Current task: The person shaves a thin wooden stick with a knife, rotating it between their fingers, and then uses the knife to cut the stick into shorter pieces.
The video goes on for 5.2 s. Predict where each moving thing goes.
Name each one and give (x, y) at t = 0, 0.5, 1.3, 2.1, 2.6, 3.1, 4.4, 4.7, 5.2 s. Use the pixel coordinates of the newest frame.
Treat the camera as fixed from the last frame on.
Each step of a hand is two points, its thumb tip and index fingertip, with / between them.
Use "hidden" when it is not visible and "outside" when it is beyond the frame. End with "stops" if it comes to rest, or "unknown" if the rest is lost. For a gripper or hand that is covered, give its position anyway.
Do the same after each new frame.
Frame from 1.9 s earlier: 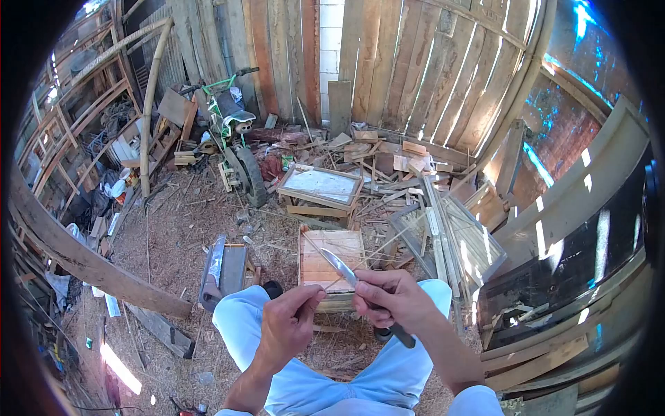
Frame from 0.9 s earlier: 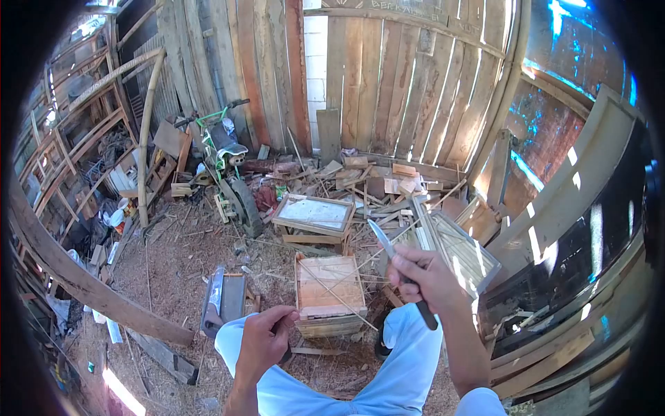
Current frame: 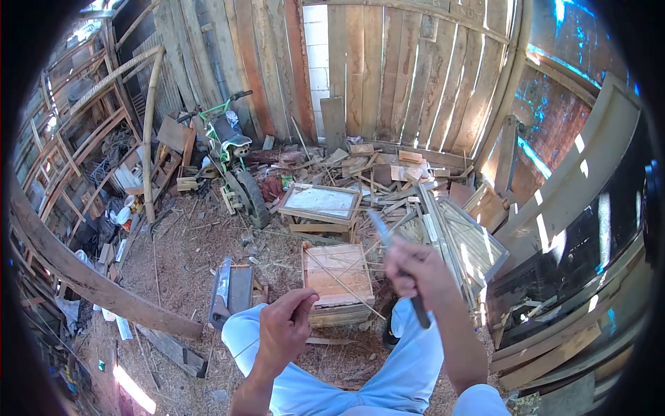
knife with dark handle: (400, 265) (411, 258) (394, 271) (380, 291) (416, 257) (365, 304) (367, 307) (408, 268) (427, 261)
thin wooden stick: (372, 251) (373, 257) (371, 256) (377, 258) (385, 254) (383, 251) (385, 254) (384, 262) (389, 260)
left hand: (315, 297)/(314, 291) (312, 306)/(314, 304) (319, 302)/(321, 302) (324, 300)/(328, 303) (317, 310)/(321, 314) (333, 301)/(334, 297) (332, 308)/(337, 313) (325, 316)/(330, 321) (321, 320)/(328, 327)
right hand: (396, 250)/(381, 241) (407, 247)/(390, 233) (390, 260)/(374, 254) (375, 283)/(359, 275) (412, 240)/(395, 230) (359, 300)/(341, 293) (364, 302)/(347, 295) (403, 262)/(385, 253) (422, 245)/(406, 234)

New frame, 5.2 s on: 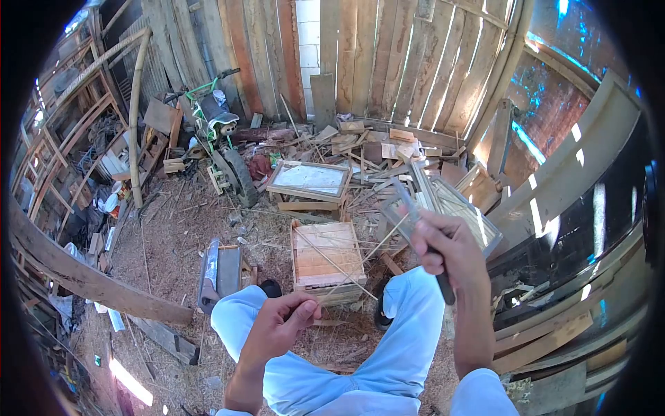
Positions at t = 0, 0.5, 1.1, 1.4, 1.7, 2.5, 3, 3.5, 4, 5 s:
knife with dark handle: (427, 239) (402, 253) (403, 250) (460, 220) (368, 280) (356, 287) (377, 273) (438, 219) (358, 288) (410, 239)
thin wooden stick: (387, 238) (382, 238) (384, 228) (367, 214) (389, 219) (377, 228) (381, 227) (391, 236) (384, 213) (386, 232)
left hand: (313, 303)/(320, 311) (320, 290)/(327, 302) (317, 294)/(323, 308) (299, 294)/(306, 307) (327, 283)/(333, 287) (323, 292)/(330, 294) (326, 293)/(335, 301) (308, 316)/(312, 326) (324, 283)/(331, 299) (325, 306)/(330, 317)
right hand: (423, 222)/(404, 209) (399, 240)/(381, 240) (398, 237)/(382, 231) (456, 201)/(443, 186) (368, 265)/(351, 251) (356, 279)/(340, 279) (370, 269)/(353, 261) (435, 203)/(421, 193) (353, 282)/(335, 274) (404, 229)/(385, 217)

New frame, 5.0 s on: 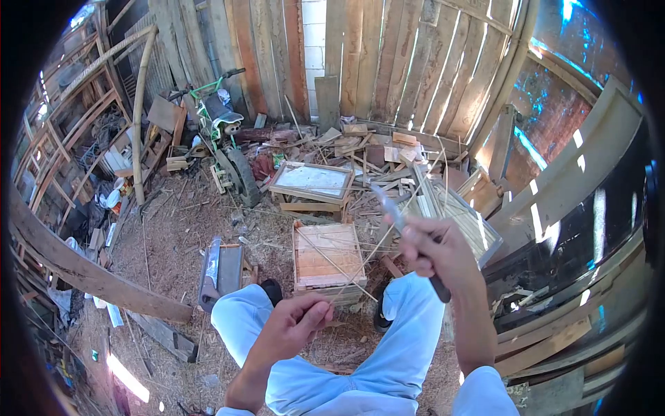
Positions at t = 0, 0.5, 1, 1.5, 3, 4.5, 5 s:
knife with dark handle: (412, 239) (450, 208) (370, 269) (364, 284) (408, 239) (380, 259) (371, 249)
thin wooden stick: (389, 232) (388, 226) (393, 186) (386, 209) (382, 239) (250, 186) (280, 270)
left hand: (327, 304)/(332, 315) (297, 297)/(302, 305) (327, 264)/(335, 272) (331, 281)/(338, 295) (325, 301)/(327, 312) (320, 217)/(327, 214) (312, 263)/(320, 251)
right hand: (406, 230)/(388, 217) (449, 191)/(434, 179) (364, 262)/(344, 253) (360, 279)/(345, 281) (407, 228)/(385, 222) (375, 242)/(378, 215) (366, 246)/(361, 249)

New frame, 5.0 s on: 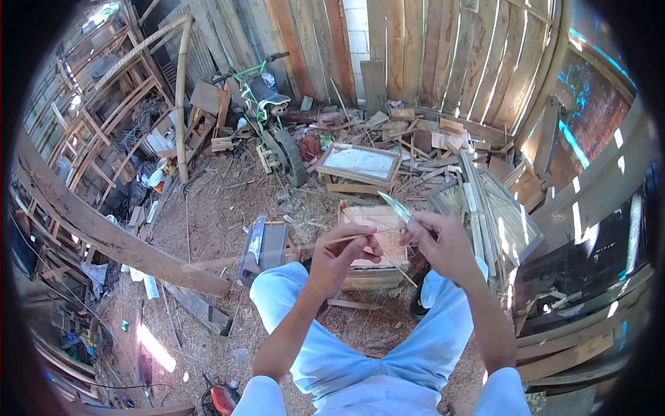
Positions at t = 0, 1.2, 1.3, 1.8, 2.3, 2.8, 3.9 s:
knife with dark handle: (418, 229) (385, 313) (383, 312) (385, 309) (395, 291) (384, 306) (394, 292)
thin wooden stick: (327, 243) (402, 268) (399, 266) (402, 260) (399, 261) (403, 257) (403, 246)
left hand: (359, 238)/(368, 227) (367, 310)/(371, 307) (368, 310)/(372, 308) (365, 310)/(369, 312) (362, 307)/(364, 309) (360, 309)/(363, 310) (361, 299)/(364, 301)
right hand: (413, 225)/(408, 228) (384, 307)/(373, 300) (380, 307)/(371, 296) (381, 303)/(369, 296) (390, 284)/(382, 286) (379, 302)/(371, 304) (390, 282)/(380, 273)

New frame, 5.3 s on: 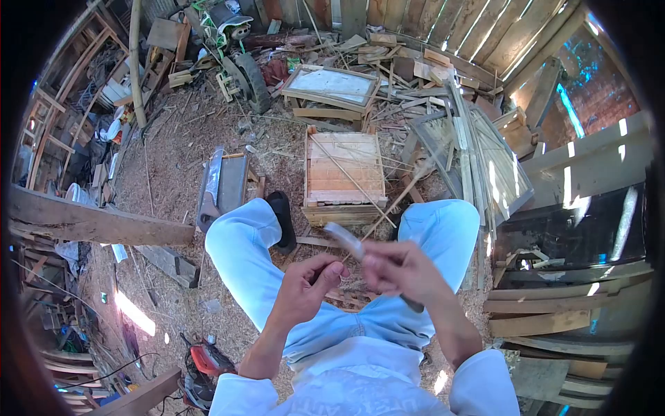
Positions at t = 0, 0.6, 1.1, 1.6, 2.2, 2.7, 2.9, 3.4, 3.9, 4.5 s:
knife with dark handle: (372, 263) (366, 277) (385, 258) (369, 264) (403, 239) (382, 264) (394, 258) (377, 264) (406, 243) (399, 243)
right hand: (371, 255)/(355, 245) (363, 270)/(344, 254) (384, 247)/(365, 231) (367, 260)/(348, 248) (390, 238)/(374, 223) (375, 260)/(354, 249) (390, 248)/(367, 234) (372, 259)/(354, 244) (403, 230)/(382, 217) (395, 232)/(378, 225)

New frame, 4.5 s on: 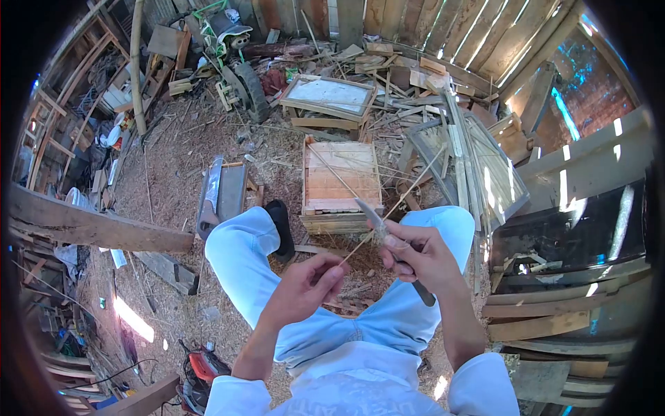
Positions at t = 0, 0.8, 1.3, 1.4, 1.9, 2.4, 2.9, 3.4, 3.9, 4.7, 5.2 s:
knife with dark handle: (394, 248) (400, 244) (408, 235) (423, 224) (403, 240) (387, 261) (375, 261) (366, 263) (382, 249) (438, 203) (433, 220)
thin wooden stick: (393, 210) (380, 223) (372, 227) (369, 234) (357, 238) (358, 242) (358, 236) (349, 235) (349, 236) (355, 234) (340, 224)
left hand: (344, 267)/(348, 270) (338, 266)/(338, 269) (332, 266)/(334, 267) (330, 268)/(330, 269) (333, 264)/(332, 260) (337, 263)/(336, 261) (334, 261)/(333, 259) (327, 263)/(325, 257) (326, 263)/(328, 265) (324, 263)/(324, 264) (319, 253)/(318, 253)
right hand: (389, 236)/(373, 230) (399, 226)/(383, 212) (404, 218)/(390, 216) (421, 207)/(406, 204) (398, 224)/(379, 211) (380, 247)/(362, 237) (374, 248)/(357, 237) (359, 253)/(339, 244) (382, 227)/(360, 216) (437, 184)/(418, 181) (430, 200)/(412, 181)

